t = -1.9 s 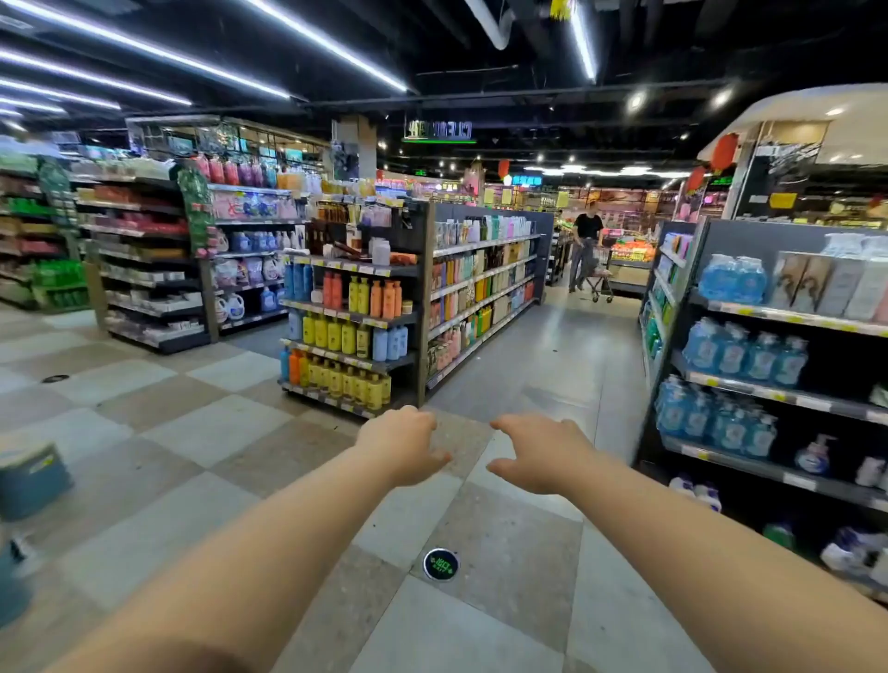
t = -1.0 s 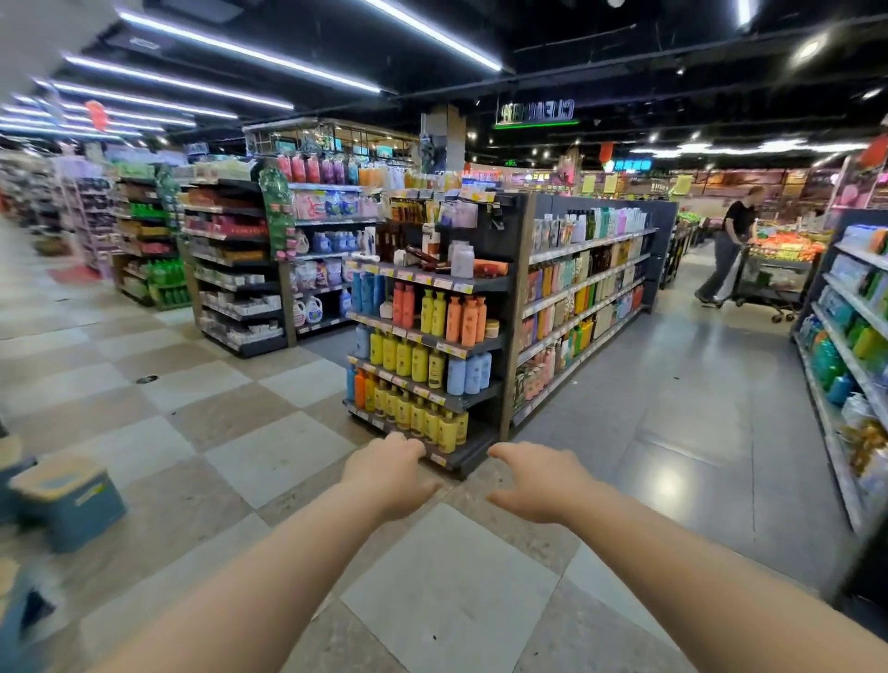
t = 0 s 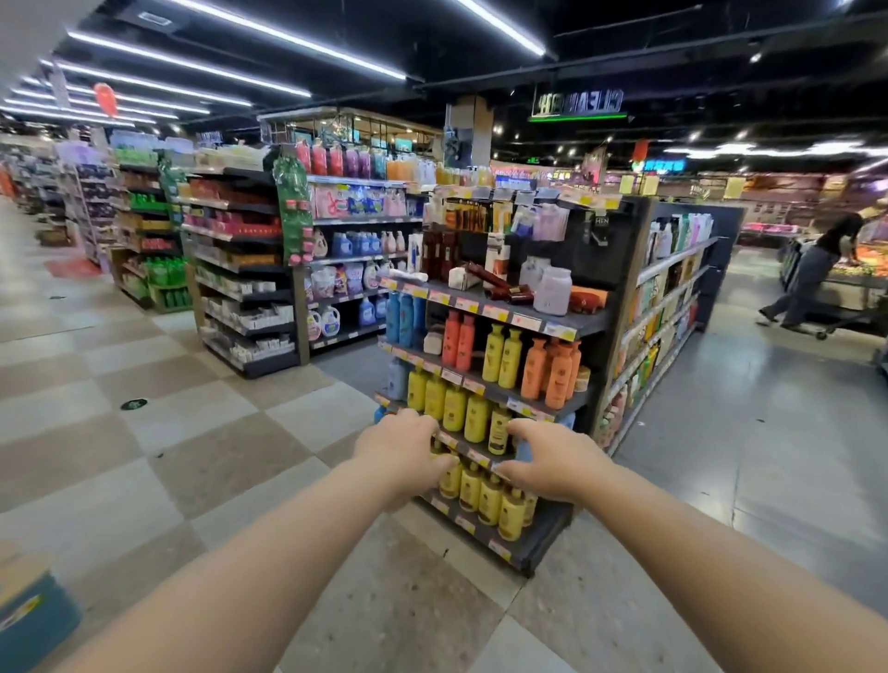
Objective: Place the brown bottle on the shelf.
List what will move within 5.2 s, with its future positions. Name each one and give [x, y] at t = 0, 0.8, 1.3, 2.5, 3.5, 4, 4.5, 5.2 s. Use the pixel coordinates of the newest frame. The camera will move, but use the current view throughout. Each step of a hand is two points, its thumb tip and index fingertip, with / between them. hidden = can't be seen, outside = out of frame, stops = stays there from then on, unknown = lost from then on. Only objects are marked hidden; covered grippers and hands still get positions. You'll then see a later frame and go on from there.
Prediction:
brown bottle with green sticker: [486, 276] [486, 276] [486, 276] [475, 271] [437, 239] [437, 253] [438, 256] [438, 246]
left hand: [460, 452]/[432, 440] [418, 312]/[408, 307] [392, 282]/[389, 277] [460, 265]/[463, 257] [443, 249]/[442, 235] [442, 259]/[443, 248] [440, 262]/[443, 249] [446, 249]/[448, 236]
right hand: [492, 460]/[499, 419] [430, 315]/[433, 301] [400, 285]/[407, 276] [471, 279]/[480, 263] [435, 226]/[442, 229] [432, 241]/[444, 241] [436, 259]/[441, 258] [465, 255]/[468, 253]

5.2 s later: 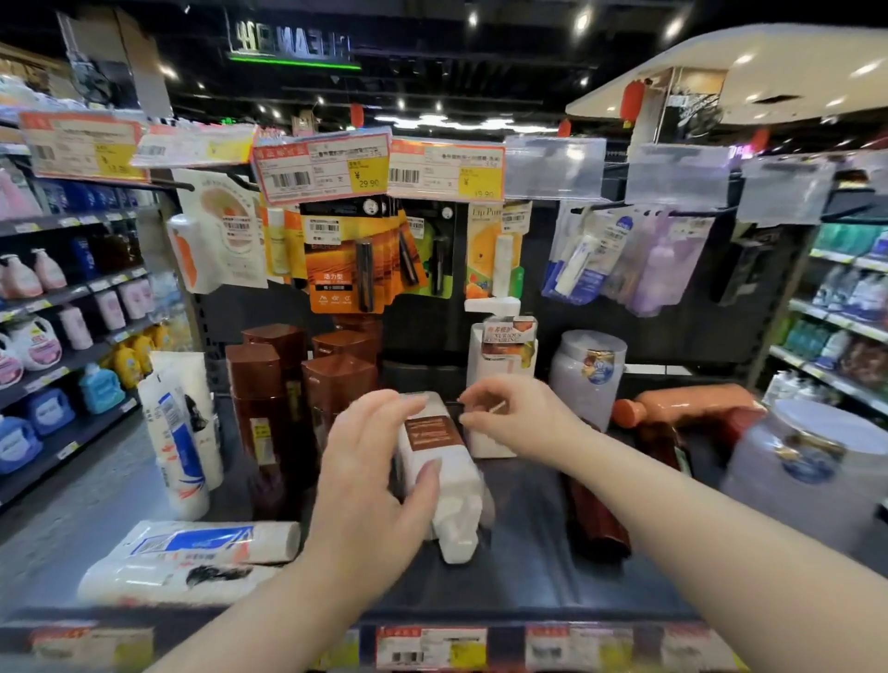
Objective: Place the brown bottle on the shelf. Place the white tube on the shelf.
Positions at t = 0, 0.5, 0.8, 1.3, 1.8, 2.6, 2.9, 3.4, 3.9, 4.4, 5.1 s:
brown bottle with yellow sticker: [594, 508] [593, 489] [595, 483] [534, 413] [340, 441] [273, 456] [268, 454] [255, 482] [261, 481] [198, 481] [198, 481]
white tube with black hair picture: [180, 581] [180, 581] [180, 581] [180, 581] [180, 581] [165, 586] [173, 581] [66, 588] [93, 582] [88, 583] outside
white tube with black hair picture: [208, 541] [208, 541] [208, 541] [208, 541] [208, 541] [199, 547] [182, 540] [86, 546] [114, 540] [110, 544] hidden
left hand: [441, 460]/[431, 395] [612, 482]/[580, 423] [601, 479]/[556, 417] [547, 467]/[531, 410] [251, 573]/[255, 508] [209, 606]/[234, 515] [228, 593]/[257, 518] [92, 618]/[191, 531] [133, 597]/[188, 539] [124, 589]/[166, 541] outside
right hand: [457, 413]/[452, 395] [569, 467]/[599, 453] [574, 473]/[594, 467] [520, 422]/[530, 371] [298, 467]/[324, 389] [229, 468]/[269, 407] [222, 468]/[262, 407] [211, 495]/[270, 420] [222, 520]/[275, 435] [223, 524]/[248, 443] outside

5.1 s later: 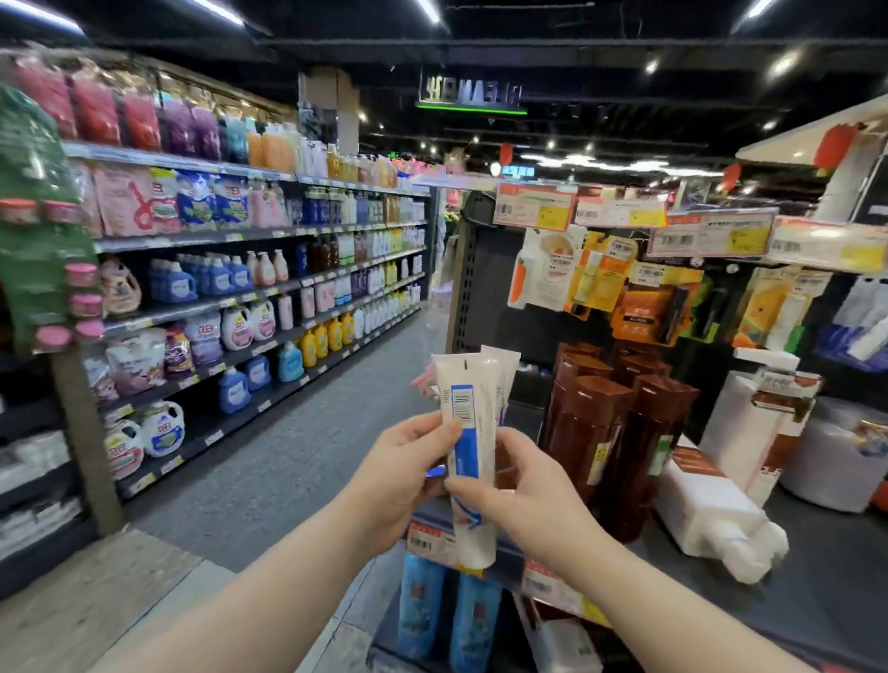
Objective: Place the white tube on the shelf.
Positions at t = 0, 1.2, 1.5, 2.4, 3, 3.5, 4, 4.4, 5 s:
white tube with black hair picture: [469, 458] [547, 434] [530, 440] [433, 432] [425, 417] [425, 417] [434, 432] [436, 433] [440, 439]
white tube with black hair picture: hidden [458, 479] [461, 480] [354, 415] [389, 422] [519, 434] [491, 450] stops
left hand: [460, 421]/[484, 415] [442, 494]/[445, 449] [426, 482]/[445, 455] [366, 362]/[338, 372] [412, 362]/[382, 367] [479, 326]/[466, 327] [446, 478]/[444, 444] [441, 477]/[443, 445] [443, 492]/[448, 455]
right hand: [445, 478]/[461, 429] [535, 424]/[552, 401] [521, 427]/[537, 402] [425, 422]/[439, 403] [442, 408]/[458, 379] [502, 402]/[518, 370] [481, 431]/[498, 401] [475, 476]/[482, 452] [476, 475]/[488, 450]

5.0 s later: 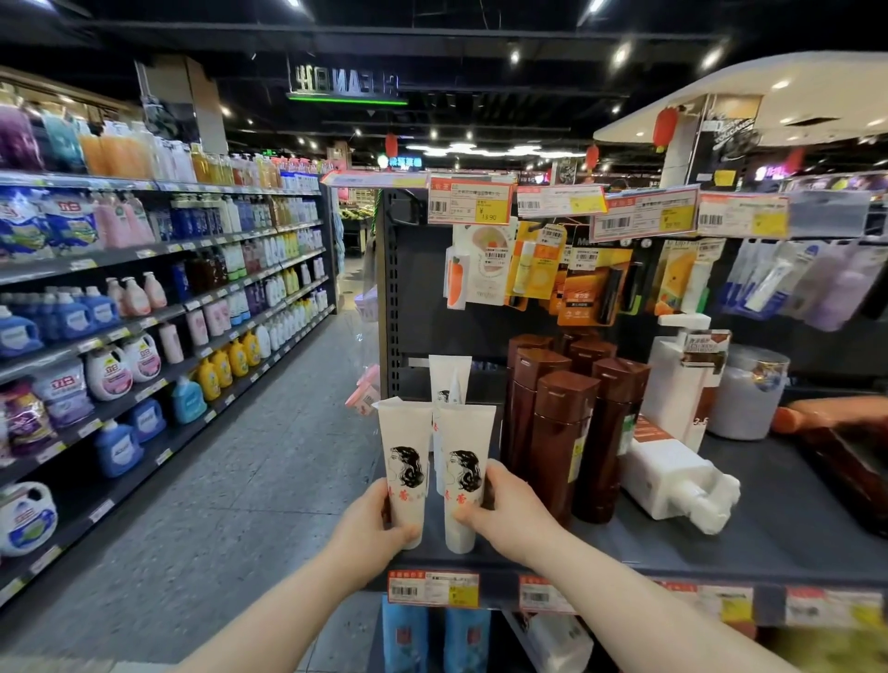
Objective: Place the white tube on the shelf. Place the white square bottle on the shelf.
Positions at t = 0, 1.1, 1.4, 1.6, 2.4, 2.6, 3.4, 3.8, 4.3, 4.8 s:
white square pump bottle: [673, 473] [673, 473] [673, 473] [675, 459] [813, 441] [795, 463] [753, 441] [733, 441] [733, 434] [742, 432]
left hand: [419, 528]/[415, 484] [634, 490]/[652, 478] [718, 526]/[693, 476] [729, 543]/[686, 478] [800, 494]/[790, 392] [798, 475]/[754, 374] [820, 488]/[716, 392] [751, 468]/[707, 387] [765, 467]/[698, 382] [766, 463]/[690, 388]
right hand: [453, 500]/[457, 469] [676, 442]/[680, 443] [715, 512]/[729, 485] [706, 510]/[707, 495] [803, 369]/[850, 398] [784, 349]/[833, 388] [758, 478]/[743, 435] [756, 499]/[718, 422] [744, 490]/[718, 421] [769, 468]/[745, 420]

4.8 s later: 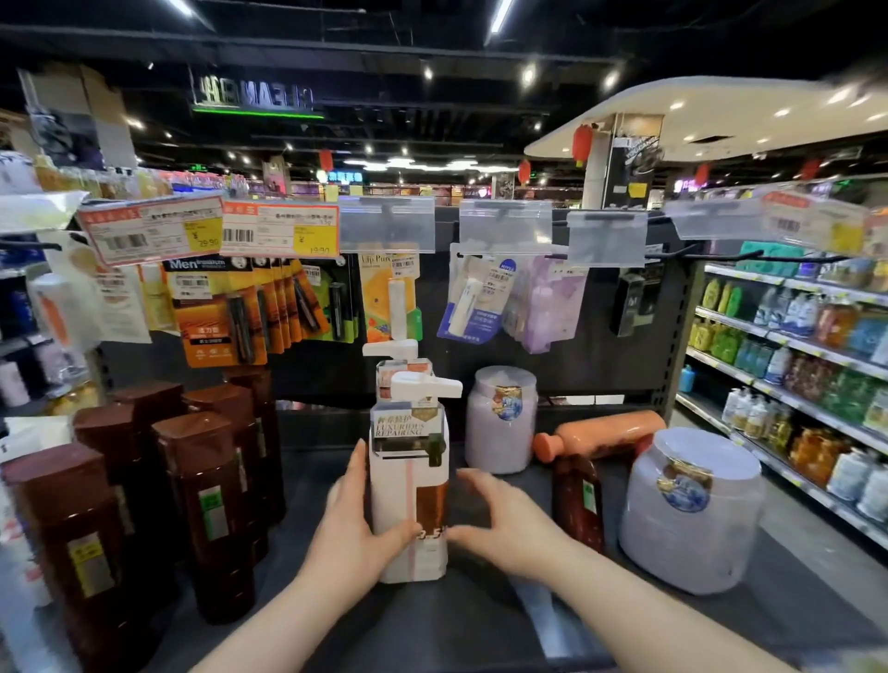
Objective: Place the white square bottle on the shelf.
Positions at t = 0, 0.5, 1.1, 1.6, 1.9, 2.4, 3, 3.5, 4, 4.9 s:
brown bottle with yellow sticker: [80, 558] [80, 558] [80, 558] [80, 558] [83, 556] [114, 544] [109, 555] [111, 555] [82, 569] [82, 569]
brown bottle with green sticker: [577, 502] [564, 523] [582, 499] [230, 536] [184, 562] [209, 546] [207, 550] [202, 551] [187, 562] [187, 562]
left hand: [427, 524]/[371, 433] [536, 552]/[532, 504] [472, 584]/[470, 542] [127, 618]/[124, 590] [98, 611]/[16, 550] [141, 614]/[92, 574] [130, 624]/[98, 574] [131, 625]/[97, 569] [85, 655]/[41, 573] outside
right hand: [438, 528]/[450, 463] [544, 556]/[545, 511] [553, 517]/[573, 444] [175, 623]/[229, 494] [141, 632]/[202, 513] [186, 663]/[228, 575] [181, 657]/[230, 576] [177, 659]/[230, 580] [199, 658]/[245, 571] outside

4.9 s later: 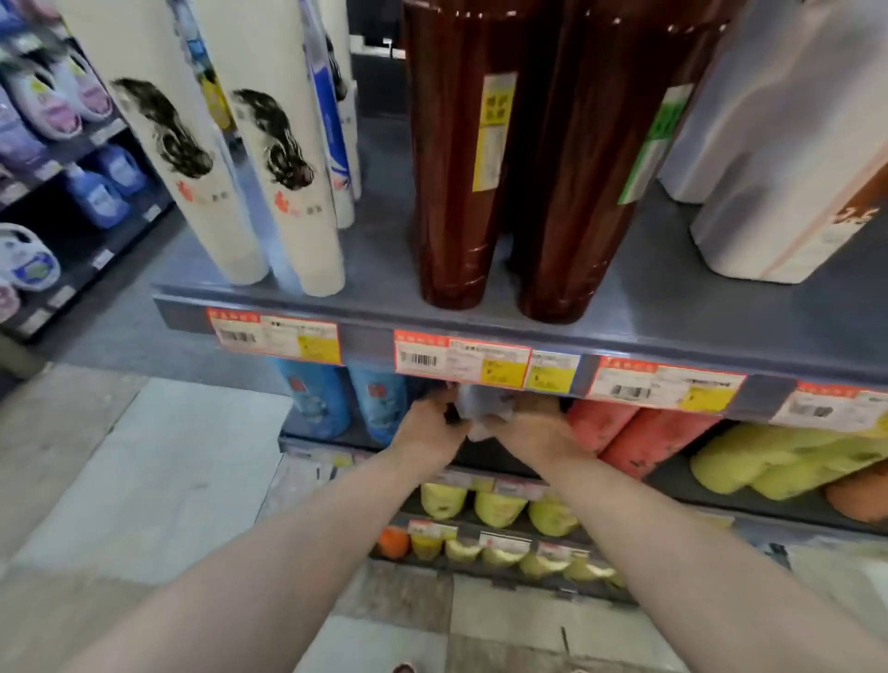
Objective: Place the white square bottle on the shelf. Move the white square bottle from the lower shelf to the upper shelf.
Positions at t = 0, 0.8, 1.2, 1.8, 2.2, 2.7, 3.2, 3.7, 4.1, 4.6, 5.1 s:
white square pump bottle: [483, 408] [482, 417] [528, 538] outside hidden outside outside outside outside outside outside
left hand: [473, 409]/[464, 395] [484, 410]/[477, 423] [548, 539]/[526, 530] unknown
right hand: [474, 420]/[484, 396] [480, 455]/[503, 418] [541, 671]/[569, 552] unknown

